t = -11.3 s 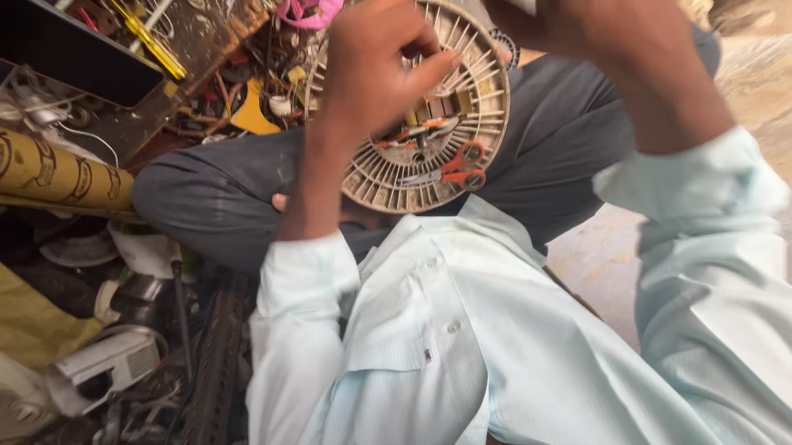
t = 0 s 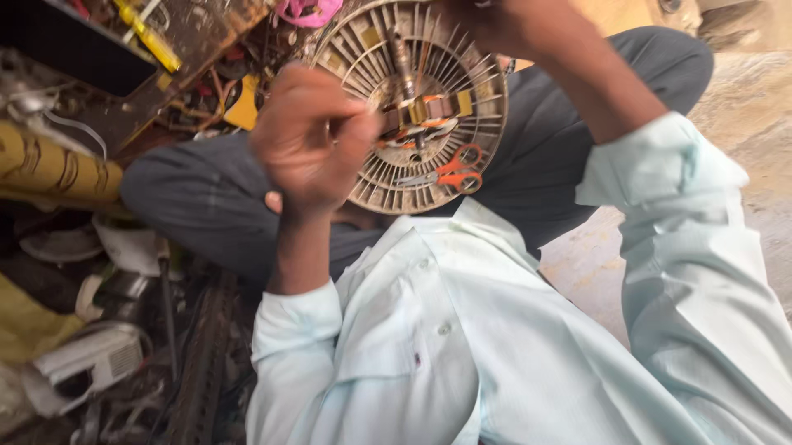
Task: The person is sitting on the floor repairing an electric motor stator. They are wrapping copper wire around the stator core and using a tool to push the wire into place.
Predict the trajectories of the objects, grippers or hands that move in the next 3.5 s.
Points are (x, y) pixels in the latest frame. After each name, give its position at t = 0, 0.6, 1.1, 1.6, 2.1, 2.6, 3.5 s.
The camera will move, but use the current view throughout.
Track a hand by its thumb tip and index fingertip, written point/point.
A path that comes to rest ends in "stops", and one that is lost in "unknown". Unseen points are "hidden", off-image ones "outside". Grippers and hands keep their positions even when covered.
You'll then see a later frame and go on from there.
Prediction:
small stator core piece with copper winding: hidden (451, 110) (440, 102) (468, 80) (494, 60) (514, 43) (515, 34)
left hand: (388, 112)/(373, 105) (434, 127)/(436, 116) (425, 120)/(428, 102) (442, 45)/(421, 41) (442, 159)/(438, 149) (454, 51)/(436, 38) (444, 57)/(431, 38)
right hand: (459, 12)/(457, 6) (466, 118)/(465, 96) (469, 54)/outside (455, 33)/(454, 23) (495, 141)/(459, 129) (514, 63)/(521, 59) (508, 82)/(500, 70)

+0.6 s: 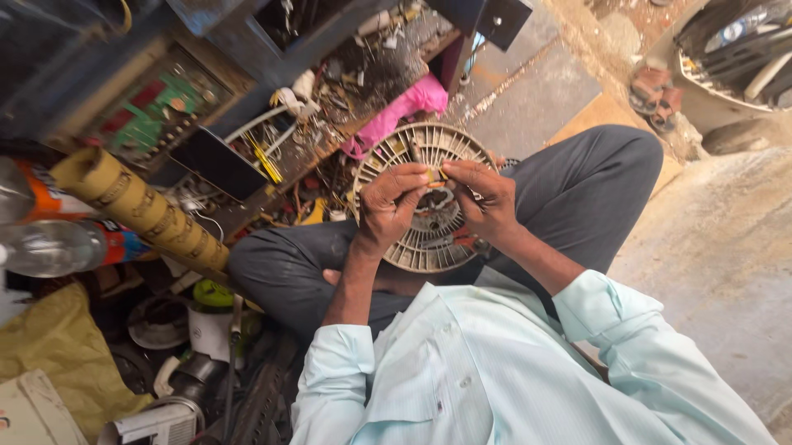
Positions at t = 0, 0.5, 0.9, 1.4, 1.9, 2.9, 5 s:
small stator core piece with copper winding: (437, 177) (424, 168) (446, 158) (466, 148) (484, 139) (480, 133) hidden
left hand: (425, 187)/(424, 178) (417, 181)/(415, 167) (427, 140)/(415, 140) (437, 212)/(432, 204) (438, 144)/(426, 138) (434, 149)/(424, 140) (425, 185)/(420, 187)
right hand: (450, 184)/(446, 168) (442, 141)/(431, 110) (435, 133)/(435, 128) (463, 189)/(438, 183) (486, 151)/(491, 148) (481, 162)/(475, 155) (432, 148)/(430, 142)

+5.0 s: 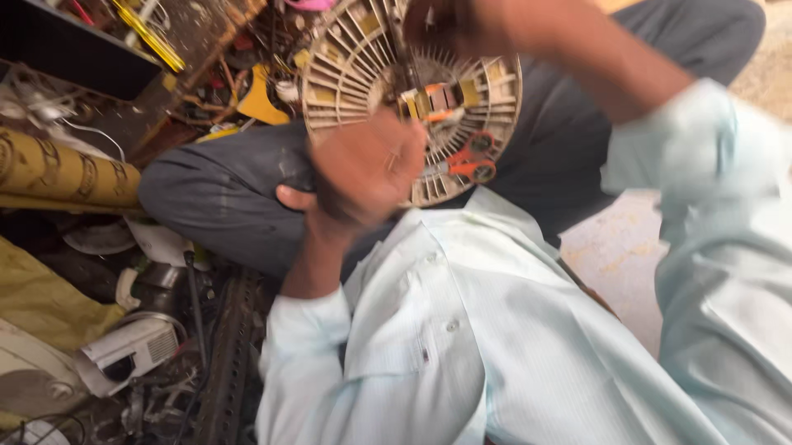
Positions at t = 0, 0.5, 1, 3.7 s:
left hand: (425, 141)/(415, 143) (440, 160)/(434, 148) (430, 122)/(428, 108) (437, 62)/(425, 47)
right hand: (431, 54)/(427, 41) (474, 121)/(449, 109) (494, 167)/(481, 157) (491, 57)/(478, 32)

